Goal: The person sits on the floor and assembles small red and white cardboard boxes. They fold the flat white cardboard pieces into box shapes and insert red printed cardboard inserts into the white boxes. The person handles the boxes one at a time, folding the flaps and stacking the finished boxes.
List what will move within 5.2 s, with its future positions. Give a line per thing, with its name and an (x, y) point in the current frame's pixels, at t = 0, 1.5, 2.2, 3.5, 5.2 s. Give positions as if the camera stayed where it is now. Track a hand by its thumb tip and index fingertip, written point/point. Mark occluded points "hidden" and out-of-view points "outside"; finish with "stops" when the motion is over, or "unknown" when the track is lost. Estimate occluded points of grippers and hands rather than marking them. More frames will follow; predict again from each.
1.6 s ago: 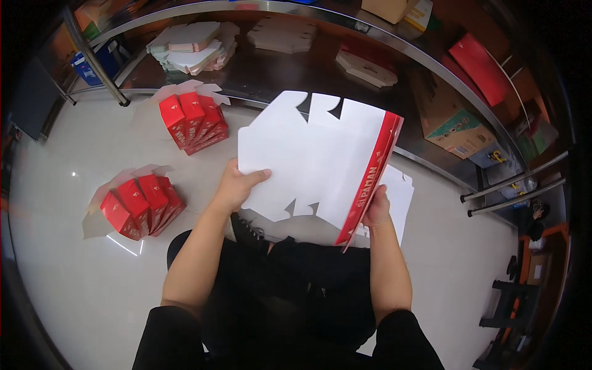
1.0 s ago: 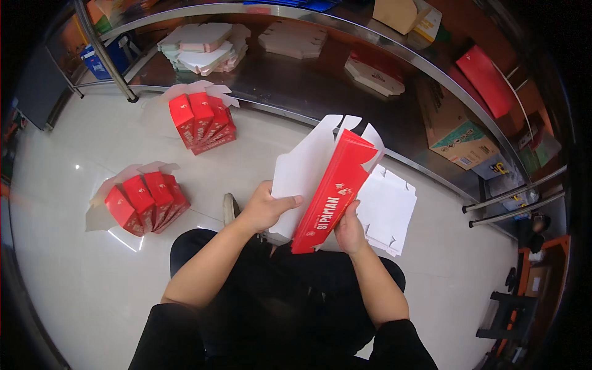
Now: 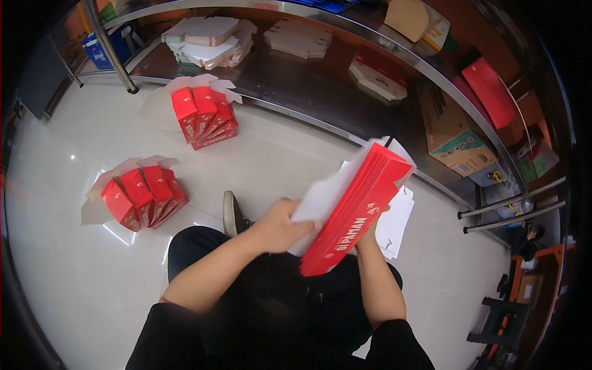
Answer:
stack of red and white box blanks: (350, 205) (331, 190) (335, 187) (331, 203) (319, 163)
left hand: (319, 223)/(320, 220) (309, 203)/(312, 193) (286, 183)/(288, 171) (259, 148)/(234, 120) (293, 191)/(291, 174)
right hand: (372, 191)/(360, 184) (374, 184)/(349, 180) (389, 179)/(359, 169) (361, 195)/(363, 187) (356, 189)/(360, 180)

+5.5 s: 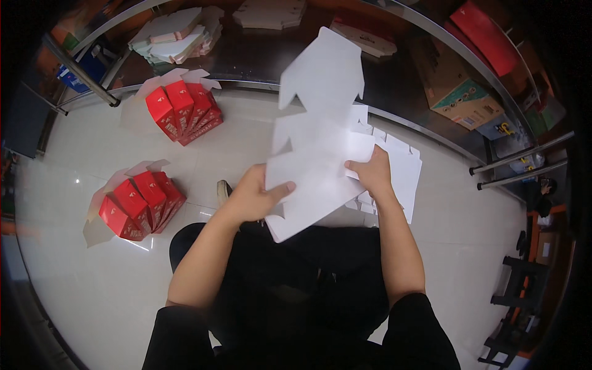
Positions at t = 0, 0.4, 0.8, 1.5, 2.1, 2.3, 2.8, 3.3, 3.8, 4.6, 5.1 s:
stack of red and white box blanks: (319, 143) (321, 146) (318, 133) (322, 141) (324, 134) (314, 140) (329, 141) (337, 136) (343, 124) (324, 138) (327, 138)
left hand: (292, 186)/(295, 173) (302, 194)/(304, 180) (288, 184)/(288, 164) (292, 186)/(291, 164) (284, 161)/(286, 157) (270, 160)/(263, 157) (266, 147)/(282, 139) (268, 147)/(276, 135) (272, 173)/(274, 162) (274, 163)/(283, 147) (299, 169)/(298, 163)
right hand: (350, 165)/(354, 147) (345, 154)/(342, 142) (353, 150)/(342, 146) (378, 135)/(358, 155) (365, 145)/(357, 152) (314, 187)/(332, 165) (312, 186)/(335, 160) (359, 166)/(363, 149) (386, 168)/(381, 140) (361, 173)/(359, 149) (345, 181)/(356, 154)

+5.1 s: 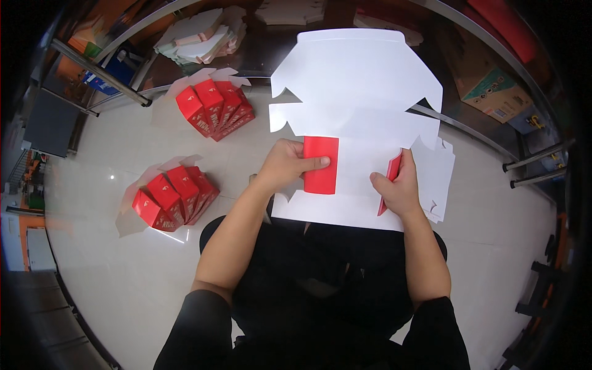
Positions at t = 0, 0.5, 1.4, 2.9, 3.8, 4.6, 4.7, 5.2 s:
stack of red and white box blanks: (354, 131) (285, 150) (336, 141) (396, 152) (354, 136) (333, 118) (331, 119) (280, 145)
left hand: (327, 163)/(327, 157) (283, 141)/(301, 136) (281, 128)/(289, 145) (353, 211)/(357, 182) (318, 173)/(315, 144) (285, 126)/(285, 116) (286, 127)/(284, 122) (279, 132)/(277, 131)
right hand: (373, 174)/(384, 147) (323, 208)/(346, 168) (331, 199)/(352, 167) (390, 143)/(398, 150) (390, 150)/(390, 152) (375, 154)/(382, 131) (373, 158)/(379, 131) (323, 209)/(313, 172)

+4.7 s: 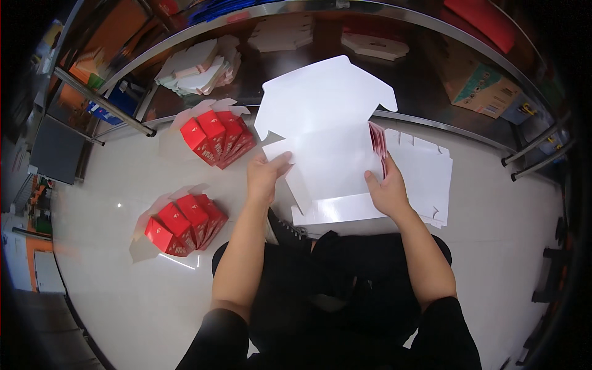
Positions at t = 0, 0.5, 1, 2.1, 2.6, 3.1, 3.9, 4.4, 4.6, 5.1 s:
stack of red and white box blanks: (328, 141) (283, 170) (334, 144) (372, 124) (363, 130) (361, 134) (363, 130) (343, 140) (343, 140) (300, 124)
left hand: (288, 153)/(285, 147) (281, 157)/(279, 156) (284, 161)/(285, 146) (308, 160)/(304, 146) (294, 157)/(289, 145) (291, 165)/(297, 149) (320, 189)/(318, 179) (298, 173)/(299, 160) (319, 192)/(313, 165) (284, 174)/(279, 158)
right hand: (371, 174)/(374, 147) (328, 226)/(315, 193) (383, 186)/(380, 156) (402, 169)/(406, 141) (397, 169)/(396, 147) (392, 172)/(386, 158) (399, 168)/(397, 152) (387, 172)/(382, 152) (374, 170)/(385, 145) (378, 158)/(392, 137)

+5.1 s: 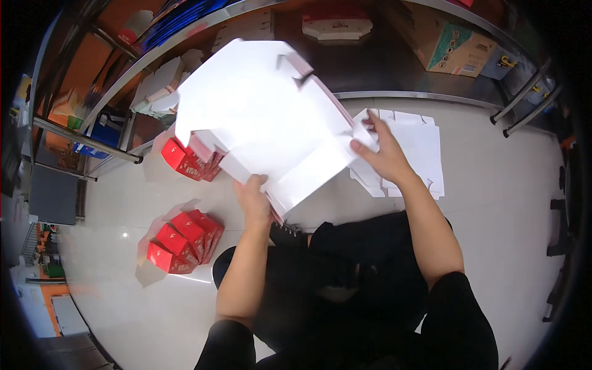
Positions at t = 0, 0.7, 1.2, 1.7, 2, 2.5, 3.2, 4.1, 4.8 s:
stack of red and white box blanks: (268, 125) (266, 132) (259, 127) (279, 133) (307, 152) (325, 169) (299, 180) (312, 199) (312, 199)
single red and white cardboard box: hidden hidden hidden hidden hidden hidden (342, 151) (327, 161) (343, 155)
left hand: (263, 177)/(256, 161) (250, 176)/(255, 163) (244, 177)/(247, 162) (260, 176)/(266, 165) (294, 184)/(291, 180) (327, 194)/(320, 190) (322, 167)/(313, 162) (333, 167)/(327, 156) (327, 188)/(327, 155)
right hand: (354, 142)/(366, 117) (347, 160)/(344, 151) (332, 173)/(331, 159) (339, 178)/(337, 158) (371, 173)/(374, 157) (334, 182)/(336, 178) (344, 153)/(347, 150) (330, 167)/(332, 159) (366, 136)/(367, 124)

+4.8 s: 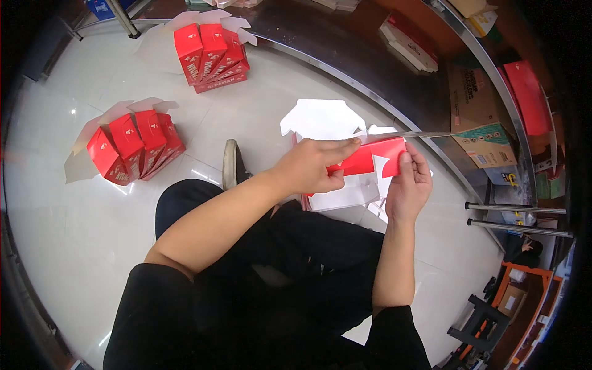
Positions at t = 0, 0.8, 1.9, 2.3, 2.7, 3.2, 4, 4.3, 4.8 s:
single red and white cardboard box: (372, 155) (365, 157) (341, 111) (367, 129) (360, 134) (357, 144) (370, 159) (364, 169) (355, 159)
left hand: (335, 174)/(359, 145) (337, 161)/(344, 125) (313, 121)/(300, 109) (334, 144)/(322, 118) (336, 145)/(322, 119) (351, 183)/(342, 116) (353, 181)/(361, 139) (344, 179)/(362, 147) (342, 164)/(352, 129)
right hand: (405, 155)/(405, 144) (358, 161)/(362, 156) (350, 170)/(347, 162) (351, 165)/(358, 172) (352, 161)/(358, 167) (366, 156)/(386, 145) (389, 167)/(382, 147) (401, 161)/(400, 157) (370, 162)/(377, 169)

